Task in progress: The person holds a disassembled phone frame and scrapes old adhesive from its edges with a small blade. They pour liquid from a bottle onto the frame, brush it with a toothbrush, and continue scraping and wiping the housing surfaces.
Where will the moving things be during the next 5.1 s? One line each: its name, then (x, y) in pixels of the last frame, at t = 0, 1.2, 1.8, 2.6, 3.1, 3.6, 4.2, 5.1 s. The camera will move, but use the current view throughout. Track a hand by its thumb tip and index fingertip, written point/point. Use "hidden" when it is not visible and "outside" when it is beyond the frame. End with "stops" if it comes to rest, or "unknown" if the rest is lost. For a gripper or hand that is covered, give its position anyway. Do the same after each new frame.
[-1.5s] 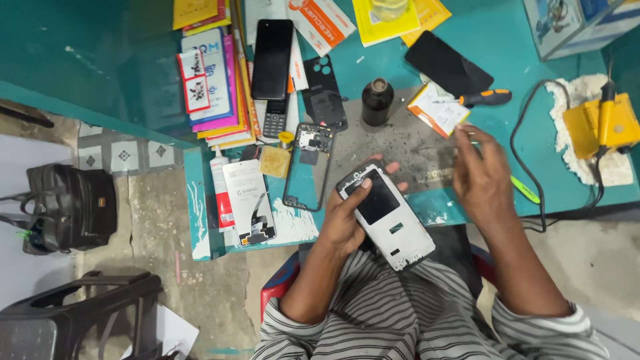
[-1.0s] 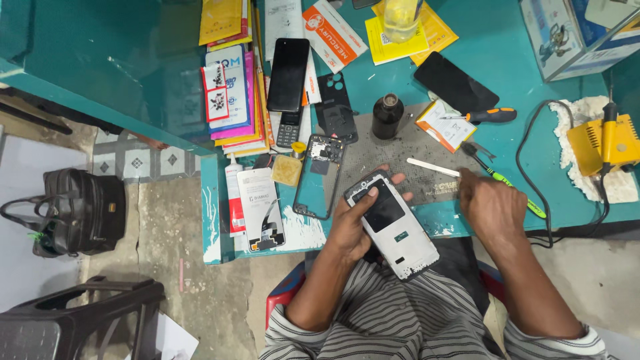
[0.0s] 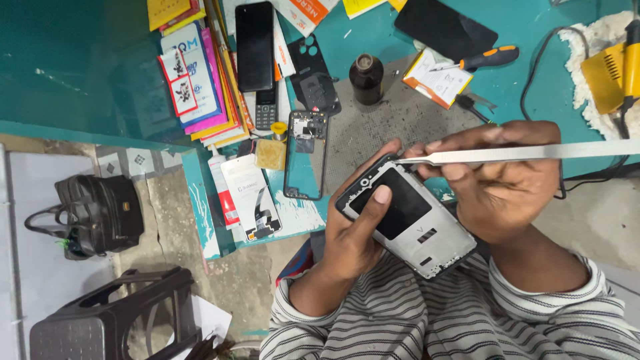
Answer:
phone frame with silver plate: (406, 216) (414, 213) (414, 212) (417, 204) (416, 208) (411, 221) (402, 208) (389, 230)
metal tweezers: (520, 153) (493, 149) (498, 145) (506, 193) (495, 113) (471, 134) (437, 211) (406, 148)
left hand: (388, 187)/(396, 143) (404, 189)/(413, 150) (402, 186)/(417, 151) (408, 190)/(408, 145) (408, 183)/(421, 147) (391, 186)/(412, 145) (383, 182)/(391, 139) (374, 196)/(381, 174)
right hand: (456, 154)/(500, 132) (453, 148)/(503, 134) (456, 146)/(495, 135) (456, 164)/(506, 155) (470, 126)/(491, 113) (488, 129)/(521, 106) (442, 188)/(489, 177) (409, 162)/(433, 161)

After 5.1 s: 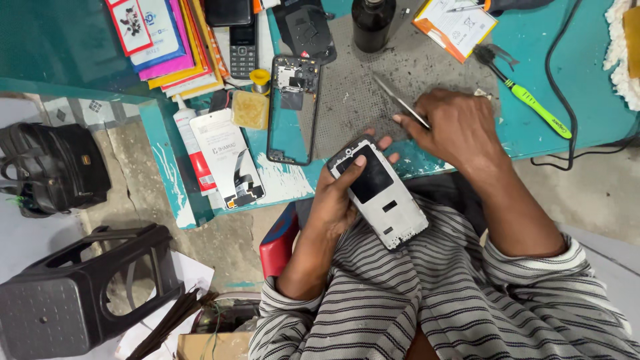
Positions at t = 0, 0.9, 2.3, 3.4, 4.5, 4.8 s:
phone frame with silver plate: (378, 193) (380, 190) (393, 175) (378, 170) (388, 166) (389, 164)
green and black toothbrush: (523, 94) (506, 78) (471, 108) (533, 77) (531, 108) (531, 108)
left hand: (364, 158)/(371, 132) (367, 155)/(374, 132) (382, 148)/(382, 110) (339, 143)/(342, 90) (386, 146)/(376, 107) (385, 144)/(375, 99)
right hand: (402, 120)/(427, 120) (500, 94)/(500, 75) (391, 127)/(414, 117) (506, 76)/(513, 77) (397, 124)/(395, 106) (400, 111)/(397, 96)

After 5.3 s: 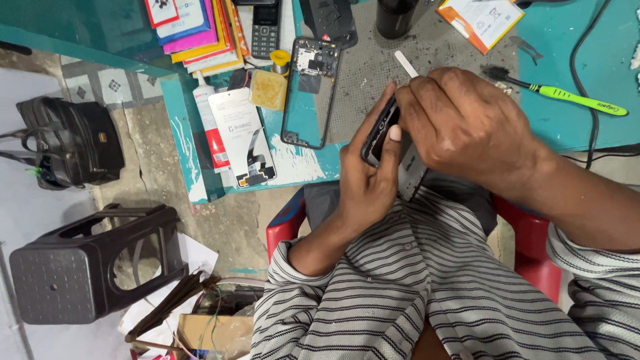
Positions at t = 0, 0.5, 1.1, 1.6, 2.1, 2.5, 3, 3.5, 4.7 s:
phone frame with silver plate: (400, 152) (401, 150) (404, 177) (397, 178) (382, 171) (387, 170) (412, 176) (413, 181) (406, 181)
metal tweezers: (409, 67) (409, 67) (409, 67) (409, 67) (421, 86) (514, 63) (528, 137) (527, 177) (472, 187)
left hand: (396, 131)/(388, 88) (399, 129)/(391, 89) (393, 145)/(408, 100) (382, 146)/(396, 101) (361, 142)/(371, 99) (368, 138)/(377, 95) (396, 144)/(405, 97) (397, 150)/(407, 100) (398, 156)/(406, 109)
right hand: (415, 100)/(412, 82) (409, 112)/(415, 89) (497, 59)/(490, 90) (477, 50)/(491, 55) (435, 113)/(437, 99) (497, 87)/(490, 69) (464, 130)/(511, 106) (453, 148)/(471, 138) (419, 155)/(436, 154)

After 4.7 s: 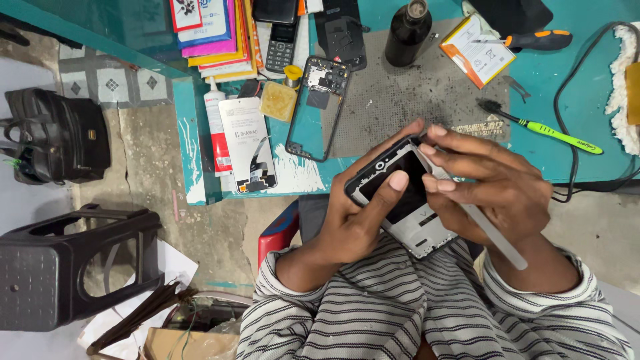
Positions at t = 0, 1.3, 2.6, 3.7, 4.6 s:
phone frame with silver plate: (406, 200) (417, 197) (357, 161) (392, 148) (377, 176)
metal tweezers: (470, 208) (562, 144) (457, 108) (457, 100) (457, 100)
left hand: (401, 176)/(409, 134) (407, 156)/(431, 120) (314, 134)/(308, 95) (429, 215)/(389, 104) (411, 243)/(374, 148)
right hand: (418, 177)/(435, 177) (580, 121)/(558, 123) (479, 139)/(476, 140) (416, 169)/(402, 157) (406, 68)/(432, 41)

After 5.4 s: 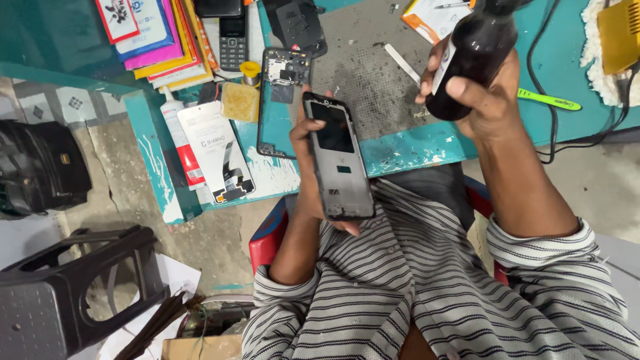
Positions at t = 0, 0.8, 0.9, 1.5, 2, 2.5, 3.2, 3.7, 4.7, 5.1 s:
phone frame with silver plate: (338, 157) (326, 129) (326, 128) (318, 127) (317, 127) (319, 128) (319, 129) (318, 131) (323, 136) (328, 143)
dark brown bottle: (472, 60) (474, 138) (472, 141) (477, 154) (485, 153) (484, 149) (483, 151) (475, 148) (478, 142) (477, 139)
left hand: (355, 217)/(316, 121) (296, 94)/(286, 69) (295, 96)/(286, 60) (285, 101)/(274, 55) (289, 107)/(274, 56) (286, 100)/(273, 61) (288, 101)/(266, 58) (288, 99)/(273, 48) (299, 109)/(282, 85) (298, 113)/(289, 61)
right hand: (454, 80)/(451, 48) (454, 155)/(475, 127) (466, 154)/(469, 140) (475, 171)/(463, 167) (485, 189)/(463, 174) (487, 189)/(462, 172) (490, 198)/(460, 175) (478, 178)/(450, 169) (482, 181)/(451, 166) (479, 170)/(449, 160)

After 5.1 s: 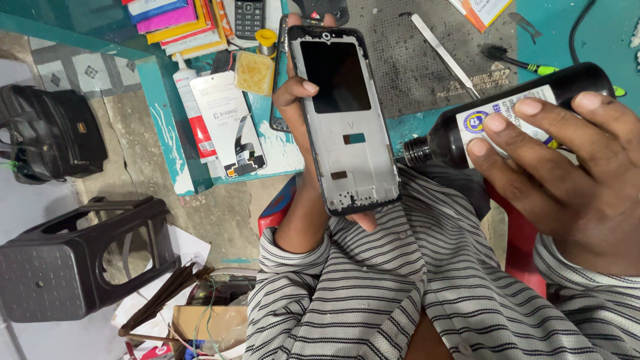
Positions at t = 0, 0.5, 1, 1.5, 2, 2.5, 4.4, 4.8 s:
phone frame with silver plate: (344, 121) (351, 135) (356, 149) (361, 163) (366, 175) (370, 184) (374, 91) (371, 95)
dark brown bottle: (512, 119) (514, 112) (518, 107) (520, 102) (524, 90) (533, 75) hidden hidden
left hand: (315, 87)/(308, 30) (325, 101)/(309, 38) (346, 135)/(324, 66) (382, 243)/(340, 133) (391, 265)/(343, 145) (393, 276)/(346, 156) (412, 154)/(368, 64) (406, 158)/(367, 70)
right hand: (505, 156)/(474, 144) (506, 143)/(475, 137) (508, 139)/(480, 130) (506, 133)/(482, 125) (504, 123)/(487, 110) (511, 102)/(492, 96) unknown

